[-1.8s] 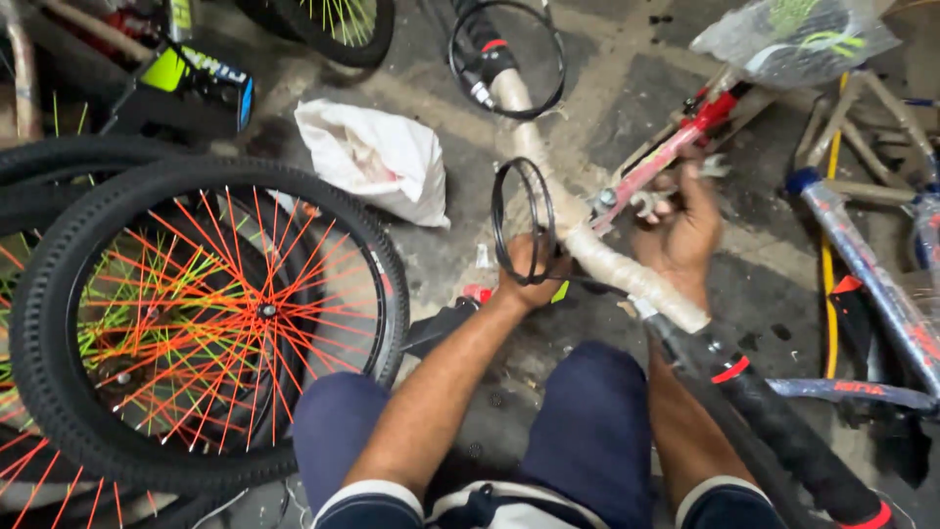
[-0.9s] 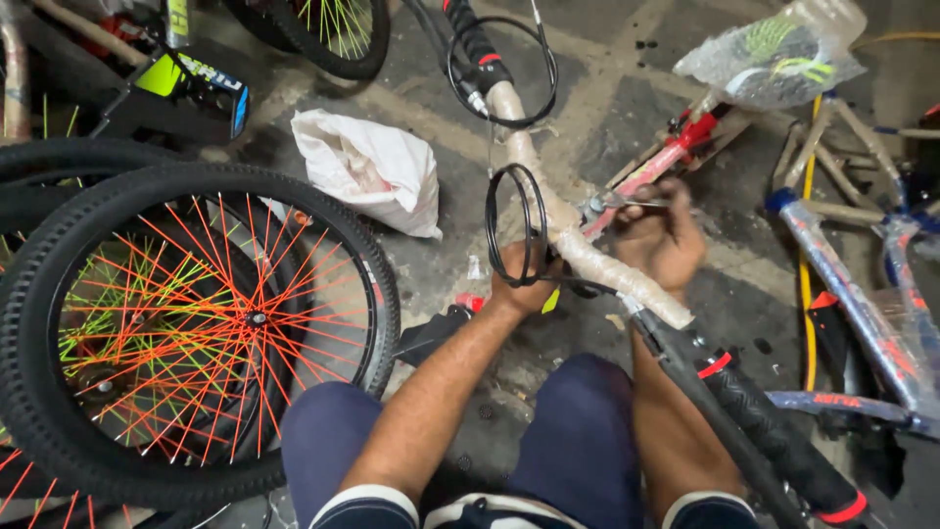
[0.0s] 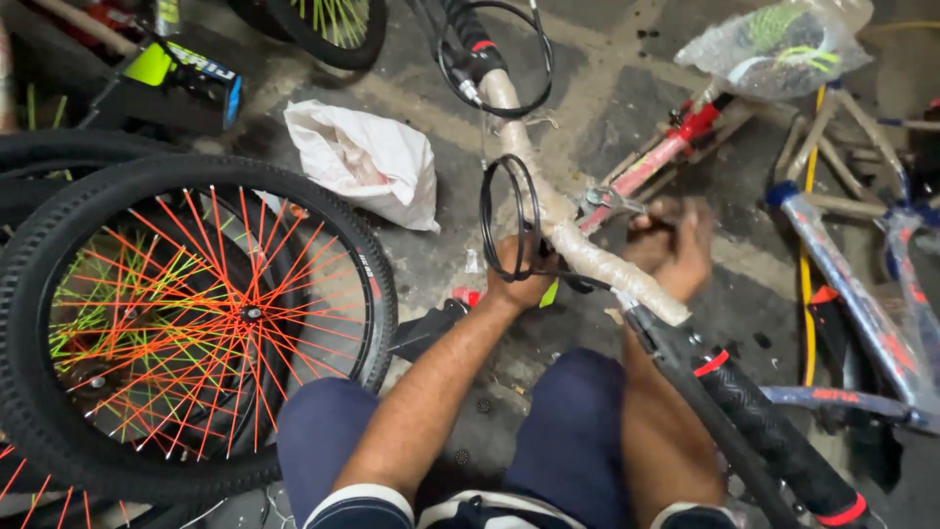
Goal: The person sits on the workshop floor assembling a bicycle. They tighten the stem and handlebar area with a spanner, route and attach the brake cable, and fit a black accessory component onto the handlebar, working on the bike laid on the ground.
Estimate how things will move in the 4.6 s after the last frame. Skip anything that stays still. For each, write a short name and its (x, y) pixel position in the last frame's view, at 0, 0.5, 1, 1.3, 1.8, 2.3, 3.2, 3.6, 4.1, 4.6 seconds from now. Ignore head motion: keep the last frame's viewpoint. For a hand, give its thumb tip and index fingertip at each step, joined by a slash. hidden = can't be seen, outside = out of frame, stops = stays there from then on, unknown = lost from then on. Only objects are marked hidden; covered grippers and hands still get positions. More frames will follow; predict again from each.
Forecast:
silver spanner: (623, 203) (633, 206) (622, 235) (618, 203) (624, 204) (615, 197) (618, 205) (607, 181) (606, 202) (613, 192)
left hand: (554, 254)/(544, 248) (563, 265)/(552, 264) (559, 263)/(548, 257) (556, 260)/(544, 250) (556, 257)/(542, 245) (551, 259)/(537, 247) (552, 244)/(542, 231) (552, 241)/(544, 220) (557, 254)/(546, 238) (554, 250)/(545, 235)
right hand: (682, 208)/(674, 197) (689, 203)/(681, 195) (661, 261)/(670, 252) (680, 196)/(676, 179) (694, 196)/(691, 184) (664, 193)/(660, 179) (671, 235)/(676, 224) (638, 176)/(627, 167) (609, 204)/(613, 195) (612, 183)/(613, 188)

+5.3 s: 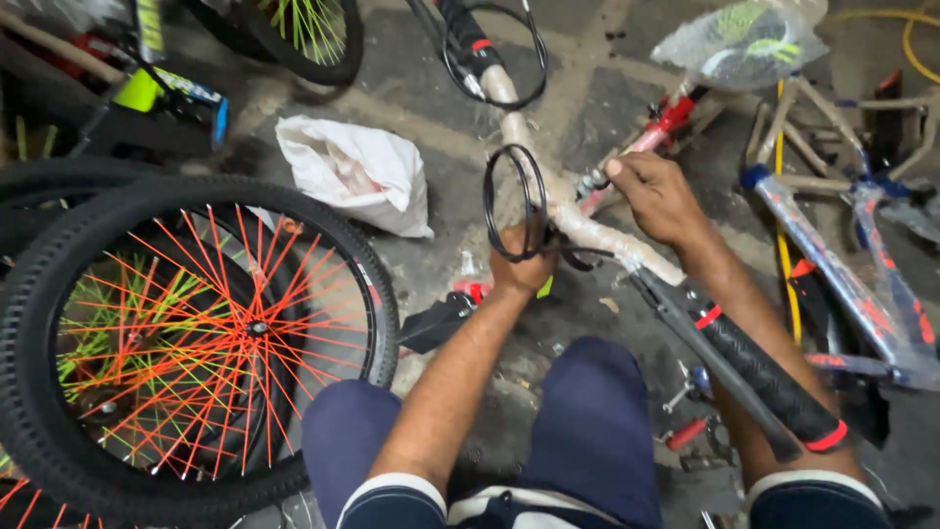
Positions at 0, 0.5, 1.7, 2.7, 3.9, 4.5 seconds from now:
silver spanner: (607, 172) (599, 190) (621, 188) (617, 184) hidden hidden
red bicycle frame with handlebar: (579, 206) (574, 213) (593, 218) (583, 220) (569, 181) (568, 188)
left hand: (559, 236)/(547, 223) (556, 241)/(546, 234) (573, 253)/(562, 247) (569, 243)/(557, 236) (547, 193)/(534, 181) (580, 220)/(558, 206)
right hand: (609, 162)/(612, 176) (597, 195)/(615, 203) (616, 173)/(617, 185) (611, 198)/(611, 174) (763, 338)/(777, 299) (789, 262)/(800, 228)

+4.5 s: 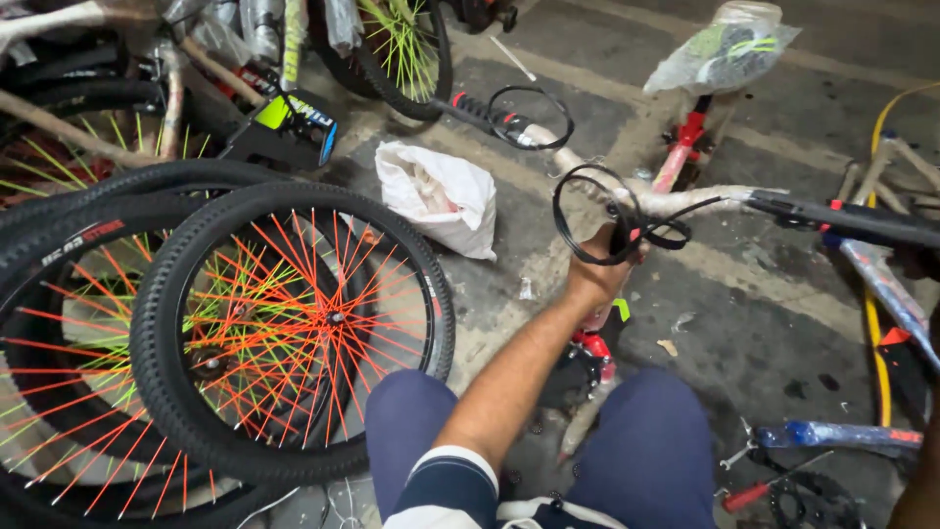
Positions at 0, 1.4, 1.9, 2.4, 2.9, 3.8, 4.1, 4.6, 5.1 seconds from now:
red bicycle frame with handlebar: (634, 220) (656, 236) stops
black brake cable: (530, 118) (562, 131) (552, 122) (549, 143) (549, 115) (556, 155) (572, 158) (562, 148) (560, 164)
left hand: (643, 248)/(623, 233) (563, 94)/(573, 85) (546, 111)/(552, 88) (522, 158)/(526, 142) (524, 120)/(520, 89) (574, 187)/(550, 167) (577, 174)/(551, 156) (537, 156)/(545, 143) (559, 202)/(546, 178)
right hand: (867, 310)/(882, 278) (859, 358)/(876, 339) (671, 183)/(698, 137) (592, 149)/(575, 135) (603, 128)/(583, 124) (593, 149)/(582, 140) (593, 143)/(579, 138) (595, 140)/(580, 129) (593, 140)/(592, 135)

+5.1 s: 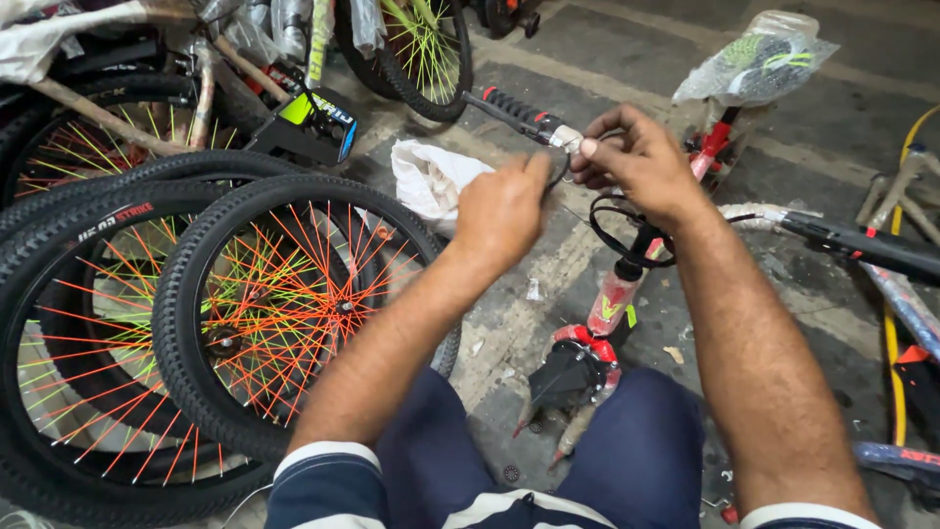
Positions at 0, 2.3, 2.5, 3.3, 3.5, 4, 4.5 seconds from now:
red bicycle frame with handlebar: (646, 238) (609, 328) (615, 327) (610, 324) stops
black brake cable: (561, 165) (600, 352) (626, 356) (618, 352) (617, 349) stops
left hand: (556, 199)/(544, 176) (587, 425)/(556, 371) (590, 428)/(566, 377) (587, 429)/(566, 379) (586, 430)/(565, 378) (591, 429)/(558, 375) (590, 417)/(574, 384)
right hand: (590, 140)/(591, 136) (626, 330)/(631, 320) (622, 398)/(633, 394) (597, 408)/(599, 415) (596, 406)/(596, 414) (608, 412)/(607, 416) (621, 415)/(605, 418)

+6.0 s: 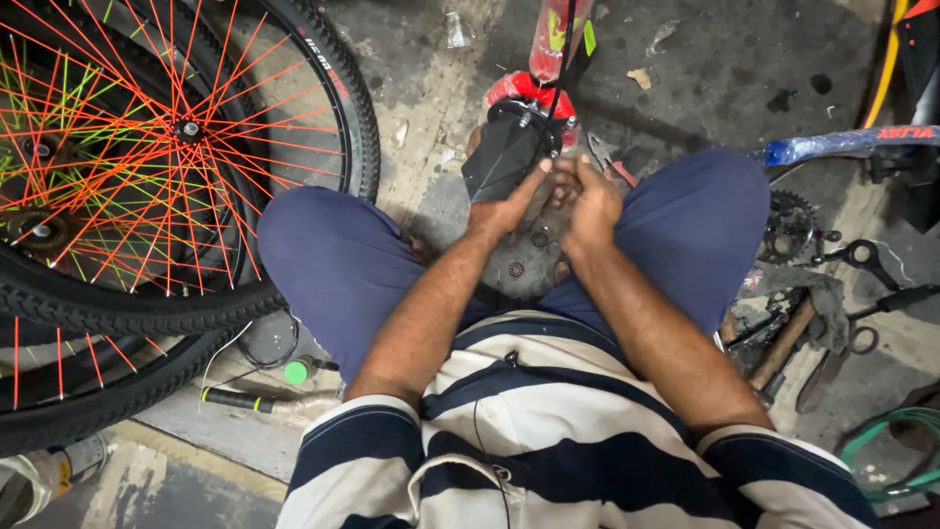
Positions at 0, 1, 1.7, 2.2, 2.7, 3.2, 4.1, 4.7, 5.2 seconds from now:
red bicycle frame with handlebar: (558, 29) (565, 21) (565, 20) (565, 5) (570, 8) outside outside (529, 8) outside
black brake cable: (564, 66) (573, 52) (570, 161) (780, 74) (784, 46) (733, 41) (675, 27) (673, 39) (597, 23)
left hand: (548, 167)/(518, 139) (547, 174)/(522, 131) (530, 187)/(496, 135) (562, 175)/(505, 127) (565, 166)/(510, 111) (550, 144)/(524, 101) (514, 146)/(483, 105) (504, 152)/(491, 147) (504, 145)/(483, 128)
right hand: (584, 157)/(563, 164) (581, 159)/(566, 165) (558, 208)/(559, 197) (622, 151)/(607, 157) (599, 83)/(585, 82) (570, 102)/(562, 95) (529, 131)/(509, 113) (526, 128)/(512, 120) (509, 114)/(499, 105)

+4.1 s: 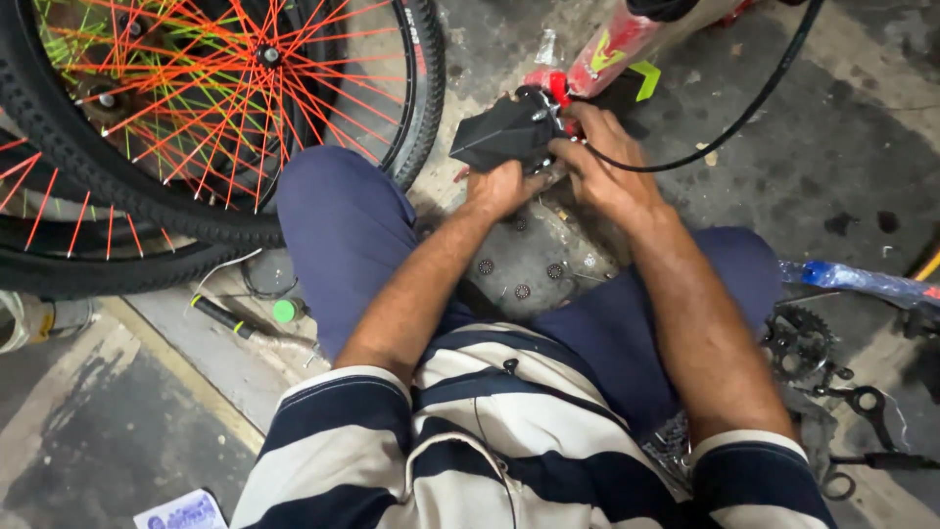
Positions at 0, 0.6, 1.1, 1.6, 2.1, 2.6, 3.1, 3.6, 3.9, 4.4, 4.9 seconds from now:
red bicycle frame with handlebar: (617, 41) (612, 55) (602, 33) (606, 14) (603, 9) (597, 17) (597, 18) (600, 17) (601, 17) (595, 12) (595, 5)
black brake cable: (742, 121) (737, 131) (670, 90) (678, 60) (682, 57) (671, 64) (673, 63) (679, 63) (677, 62) (659, 60) (651, 52)
left hand: (554, 177)/(539, 129) (542, 180)/(532, 171) (544, 173)/(530, 150) (557, 189)/(533, 136) (537, 163)/(533, 139) (535, 154)/(534, 141) (536, 156)/(534, 140) (537, 156)/(536, 139) (537, 157)/(535, 141) (533, 152)/(532, 140) (536, 147)/(532, 139)
right hand: (570, 169)/(557, 146) (569, 165)/(558, 153) (558, 146)/(551, 135) (557, 139)/(552, 131) (559, 144)/(552, 130) (558, 148)/(549, 135) (560, 144)/(549, 134) (559, 145)/(549, 133) (559, 150)/(551, 136) (559, 143)/(547, 129) (555, 138)/(547, 124)

